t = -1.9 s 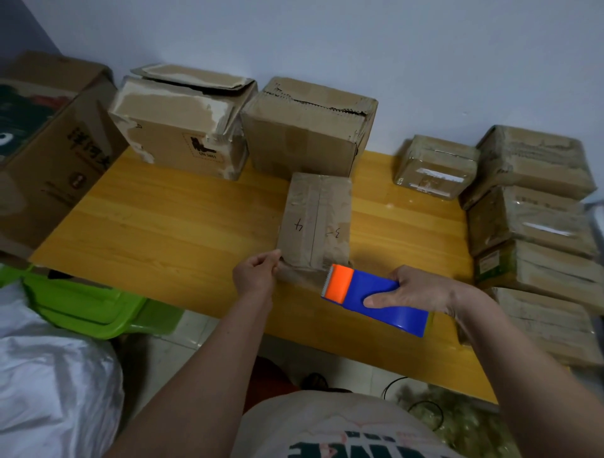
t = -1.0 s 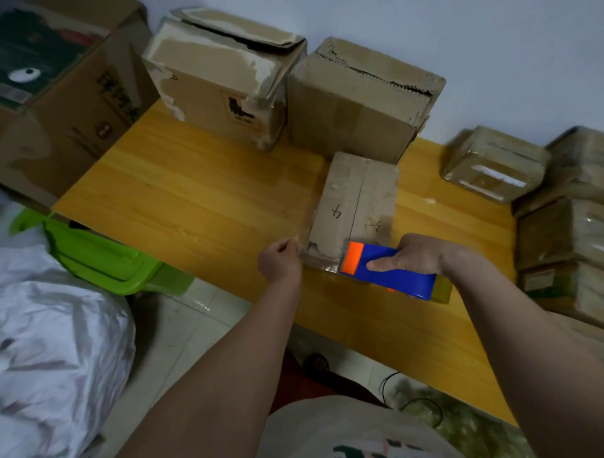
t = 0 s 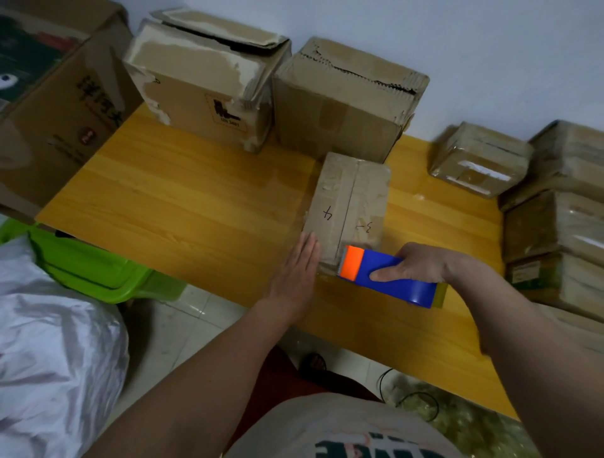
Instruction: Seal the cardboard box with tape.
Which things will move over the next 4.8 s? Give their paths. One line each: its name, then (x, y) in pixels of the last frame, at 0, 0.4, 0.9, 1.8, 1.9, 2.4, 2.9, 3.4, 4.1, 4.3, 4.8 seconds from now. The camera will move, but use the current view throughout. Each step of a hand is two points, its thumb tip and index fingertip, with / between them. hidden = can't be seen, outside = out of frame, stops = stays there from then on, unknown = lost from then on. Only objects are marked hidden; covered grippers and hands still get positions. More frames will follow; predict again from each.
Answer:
small cardboard box marked 4: (346, 213) (348, 215) (347, 217) (344, 216) (342, 216) (337, 212) (314, 215) (294, 225) (281, 219) (278, 220) (282, 224)
blue and orange tape dispenser: (392, 275) (416, 281) (430, 287) (454, 275) (457, 270) (423, 280) (429, 283) stops
left hand: (301, 274)/(314, 234) (312, 282)/(344, 242) (332, 305)/(353, 249) (342, 311)/(354, 250) (344, 310)/(351, 248) (346, 260)/(338, 229) (355, 286)/(322, 238) (312, 280)/(334, 219) (322, 274)/(310, 206) (303, 267)/(314, 195) (294, 269)/(309, 201)
right hand: (370, 276)/(390, 281) (393, 283)/(414, 286) (412, 292)/(427, 294) (425, 272)/(434, 270) (430, 267)/(454, 271) (423, 272)/(448, 277) (365, 239)/(362, 229) (359, 205)/(371, 192) (325, 256)/(330, 247) (326, 212)/(343, 199) (332, 197)/(326, 204)

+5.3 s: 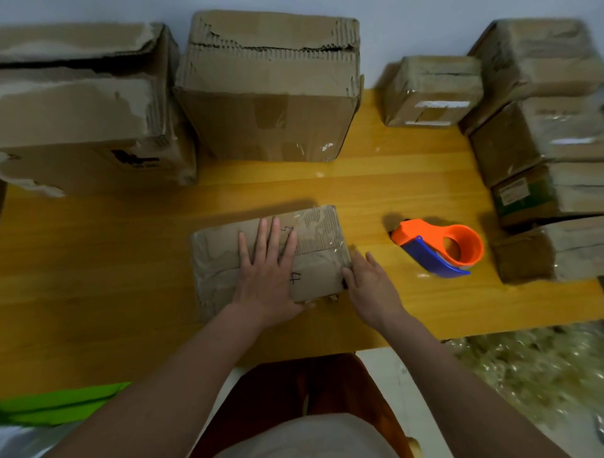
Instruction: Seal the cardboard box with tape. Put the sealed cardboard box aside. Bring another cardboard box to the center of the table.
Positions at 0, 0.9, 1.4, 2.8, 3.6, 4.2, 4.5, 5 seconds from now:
small cardboard box marked 4: (271, 263) (270, 261) (271, 261) (455, 135) (429, 133) (434, 136) stops
medium cardboard box with exposed corrugation: (271, 85) (271, 85) (271, 85) (271, 85) (271, 85) (276, 84) (274, 83) (288, 120)
left hand: (317, 298)/(290, 225) (317, 297)/(287, 229) (313, 306)/(280, 225) (399, 139)/(391, 119) (396, 152)/(380, 118) (251, 127)/(210, 112) (220, 93)/(170, 70) (205, 126)/(183, 113)
right hand: (342, 266)/(347, 248) (343, 267)/(354, 258) (349, 250)/(351, 238) (530, 151)/(542, 125) (464, 167)/(499, 117) (347, 70)/(354, 57) (340, 80)/(346, 70) (360, 128)/(360, 125)

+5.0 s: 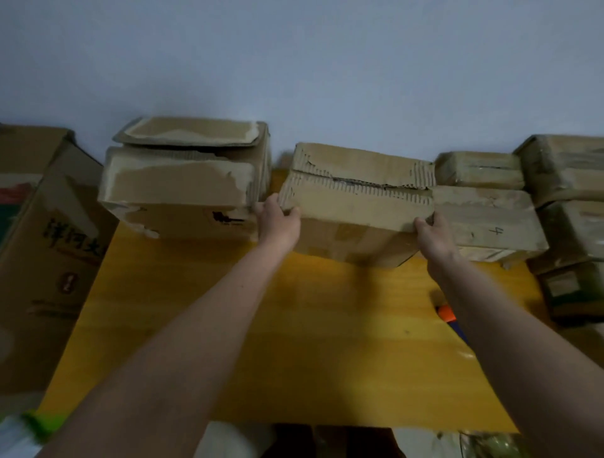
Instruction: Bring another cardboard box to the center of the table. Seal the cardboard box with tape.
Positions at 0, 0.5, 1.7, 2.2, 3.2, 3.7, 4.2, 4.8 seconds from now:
blue and orange tape dispenser: (453, 322) (453, 322) (453, 322) (484, 323) (472, 247) (399, 264) (382, 290) (384, 310)
medium cardboard box with exposed corrugation: (357, 203) (350, 296) (352, 326) (358, 327) (366, 338) stops
left hand: (295, 205)/(277, 192) (268, 305)/(264, 304) (445, 391)/(437, 312) (448, 388)/(439, 312) (467, 295)/(465, 280) (382, 314)/(389, 291) (330, 249)/(342, 250) (313, 263)/(312, 270)
right hand: (420, 217)/(418, 213) (427, 288)/(436, 296) (429, 290)/(416, 265) (473, 332)/(496, 327) (514, 297)/(493, 284) (416, 321)/(409, 284) (409, 357)/(393, 322) (394, 370)/(384, 342)

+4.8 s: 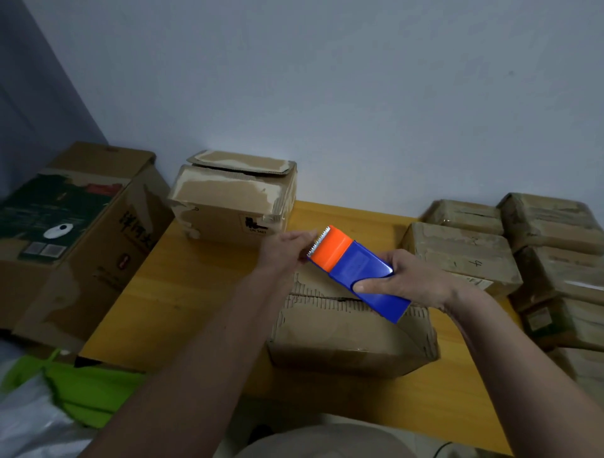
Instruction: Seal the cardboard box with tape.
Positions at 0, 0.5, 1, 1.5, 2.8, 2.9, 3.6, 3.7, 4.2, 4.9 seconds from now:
blue and orange tape dispenser: (360, 274) (375, 294) (352, 298) (333, 293) (336, 291) (336, 291) (386, 296) (388, 294) (421, 290) (445, 293)
left hand: (314, 234)/(312, 236) (278, 243)/(278, 247) (262, 281)/(258, 282) (260, 289)/(257, 293) (282, 282)/(280, 290) (281, 282)/(273, 282) (338, 340)/(314, 275) (333, 362)/(316, 279) (336, 353)/(318, 278) (361, 356)/(346, 277)
right hand: (355, 287)/(355, 284) (371, 307)/(368, 298) (336, 294)/(359, 305) (315, 292)/(345, 298) (318, 292)/(347, 296) (320, 291)/(348, 295) (359, 297)/(387, 297) (359, 296)/(386, 296) (391, 292)/(415, 292) (410, 294)/(428, 295)

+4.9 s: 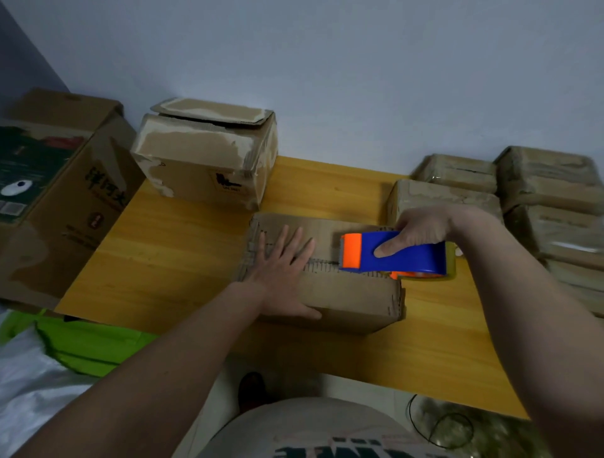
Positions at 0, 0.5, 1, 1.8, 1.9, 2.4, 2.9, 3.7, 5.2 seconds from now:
blue and orange tape dispenser: (396, 254) (436, 263) (415, 268) (434, 280) (433, 280) (440, 287) (465, 301) (453, 302) (426, 311)
medium cardboard box with exposed corrugation: (323, 273) (323, 271) (305, 254) (307, 250) (306, 250) (306, 248) (308, 250) (306, 249) (301, 256)
left hand: (322, 316)/(314, 237) (319, 313)/(313, 238) (348, 312)/(345, 235) (379, 318)/(367, 236) (387, 315)/(375, 237) (377, 305)/(372, 240) (377, 306)/(371, 240) (376, 306)/(373, 240) (363, 302)/(361, 251)
right hand: (372, 255)/(394, 256) (410, 267)/(433, 265) (396, 265)/(411, 273) (422, 274)/(425, 283) (417, 279)/(423, 286) (430, 287)/(431, 293) (456, 303)/(455, 309) (428, 295)/(447, 306) (373, 266)/(377, 256)

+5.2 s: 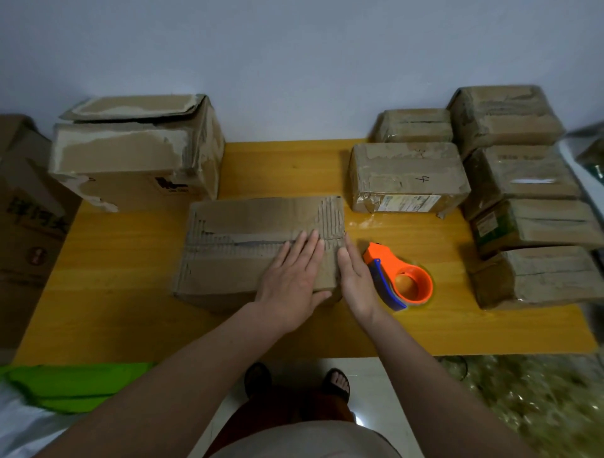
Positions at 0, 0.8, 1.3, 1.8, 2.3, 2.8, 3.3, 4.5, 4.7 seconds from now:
medium cardboard box with exposed corrugation: (261, 251) (262, 250) (265, 251) (257, 254) (256, 249) (271, 250) (265, 229) (293, 207) (294, 208)
left hand: (334, 285)/(322, 233) (325, 294)/(305, 230) (252, 293)/(220, 228) (244, 292)/(234, 239) (243, 290)/(203, 236) (256, 246)/(218, 201) (329, 299)/(313, 238) (339, 265)/(341, 226) (340, 266)/(342, 225)
right hand: (337, 246)/(342, 233) (314, 253)/(327, 231) (310, 257)/(323, 227) (221, 282)/(238, 246) (301, 249)/(328, 224) (332, 254)/(346, 255) (331, 241)/(349, 238) (379, 284)/(407, 274) (386, 292)/(396, 288)

